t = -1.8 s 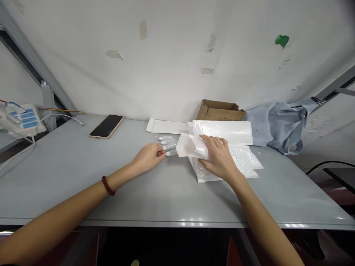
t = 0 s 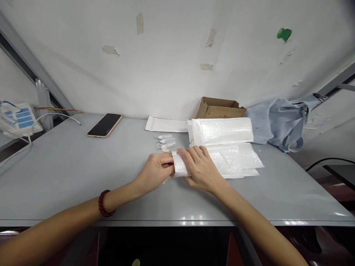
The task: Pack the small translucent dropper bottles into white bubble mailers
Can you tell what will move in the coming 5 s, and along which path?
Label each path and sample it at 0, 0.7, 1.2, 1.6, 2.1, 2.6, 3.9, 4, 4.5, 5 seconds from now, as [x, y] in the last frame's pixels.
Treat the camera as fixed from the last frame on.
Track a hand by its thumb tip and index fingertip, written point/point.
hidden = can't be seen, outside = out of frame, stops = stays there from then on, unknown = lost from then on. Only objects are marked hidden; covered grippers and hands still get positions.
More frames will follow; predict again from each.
white bubble mailer: [206, 161] [205, 158] [203, 150] [208, 152] [212, 152] [213, 156] [232, 152] stops
left hand: [173, 168]/[175, 175] [172, 154]/[172, 153] [177, 155]/[173, 165] [174, 151]/[172, 167] [176, 167]/[187, 160] [175, 160]/[183, 156] [204, 148]/[198, 166] [194, 142]/[188, 158] [164, 131]/[163, 127] [157, 128]/[163, 128]
right hand: [186, 168]/[178, 151] [189, 166]/[181, 147] [198, 155]/[183, 144] [194, 157]/[180, 147] [193, 155]/[183, 143] [189, 159]/[181, 156] [210, 143]/[212, 143] [209, 143]/[211, 143] [211, 139]/[211, 140] [209, 140]/[209, 144]

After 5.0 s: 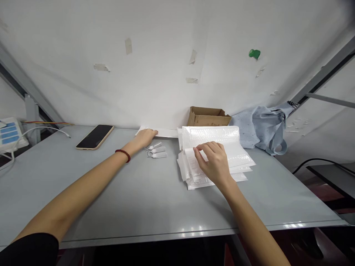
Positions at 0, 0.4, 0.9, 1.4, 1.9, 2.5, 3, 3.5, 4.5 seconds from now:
white bubble mailer: [163, 133] [151, 122] [174, 157] [179, 158] [187, 163] [183, 170] [174, 184] [174, 189] [175, 191]
small translucent dropper bottle: [159, 155] [159, 155] [159, 155] [159, 155] [159, 155] hidden hidden hidden [148, 158]
left hand: [149, 137]/[155, 137] [123, 130]/[128, 124] [163, 169]/[169, 165] [156, 159]/[162, 155] [168, 179]/[165, 175] [156, 175]/[160, 170] [148, 147]/[148, 162] [150, 159]/[151, 160] [145, 155]/[151, 154]
right hand: [196, 149]/[196, 152] [195, 149]/[194, 148] [176, 168]/[170, 161] [187, 164]/[178, 157] [172, 183]/[164, 154] [181, 179]/[175, 158] [170, 189]/[165, 166] [162, 188]/[162, 166] [163, 186]/[164, 166]

